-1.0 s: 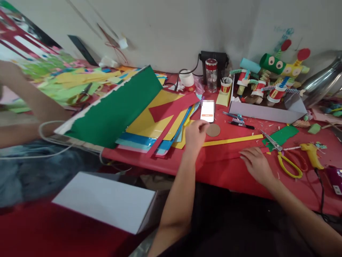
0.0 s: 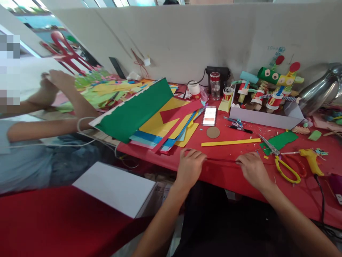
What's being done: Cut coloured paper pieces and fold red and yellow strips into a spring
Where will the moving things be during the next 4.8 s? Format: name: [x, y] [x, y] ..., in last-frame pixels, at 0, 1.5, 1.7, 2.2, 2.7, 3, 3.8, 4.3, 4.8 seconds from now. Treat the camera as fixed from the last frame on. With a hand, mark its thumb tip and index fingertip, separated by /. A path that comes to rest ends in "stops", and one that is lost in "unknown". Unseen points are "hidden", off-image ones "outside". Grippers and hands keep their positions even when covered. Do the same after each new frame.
red paper strip: [224, 161] [210, 154] [197, 150] [221, 161] [229, 164] [218, 155] [224, 174] [197, 153] [205, 125]
left hand: [201, 158]/[206, 161] [211, 149]/[207, 152] [201, 144]/[194, 148] [224, 155]/[220, 157] [227, 157]/[225, 154] [225, 150]/[224, 153] [211, 146]/[208, 148] [222, 164]/[220, 166] [218, 150]/[215, 148]
right hand: [241, 160]/[237, 166] [238, 168]/[239, 173] [251, 165]/[249, 170] [235, 179]/[235, 187] [245, 182]/[247, 192] [253, 180]/[255, 191] [238, 194]/[241, 205] [237, 172]/[237, 180] [247, 139]/[245, 141]

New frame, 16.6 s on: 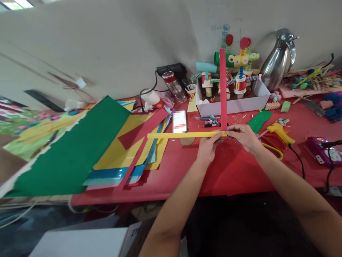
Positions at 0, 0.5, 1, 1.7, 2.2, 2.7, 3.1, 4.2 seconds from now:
red paper strip: [223, 91] [220, 91] [220, 89] [217, 78] [229, 147] [236, 183] [232, 179] [228, 175]
yellow paper strip: [187, 135] [184, 137] [185, 138] [186, 139] [188, 139] [185, 138] [181, 138] [185, 134]
right hand: [223, 133]/[224, 132] [223, 134]/[223, 132] [223, 134]/[224, 132] [223, 133]/[223, 132] [224, 134]/[225, 133] [226, 135]/[224, 133] [223, 134]/[223, 132] [223, 133]/[227, 138]

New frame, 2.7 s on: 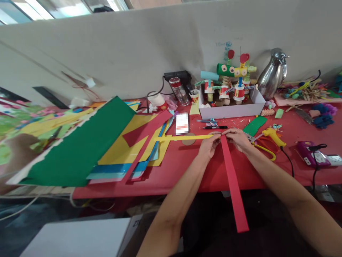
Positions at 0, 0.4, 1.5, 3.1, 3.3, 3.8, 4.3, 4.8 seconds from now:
red paper strip: [232, 180] [229, 176] [225, 172] [183, 145] [185, 141] [187, 140] [190, 140] [191, 139]
yellow paper strip: [188, 137] [184, 137] [188, 134] [215, 111] [217, 113] [220, 114] stops

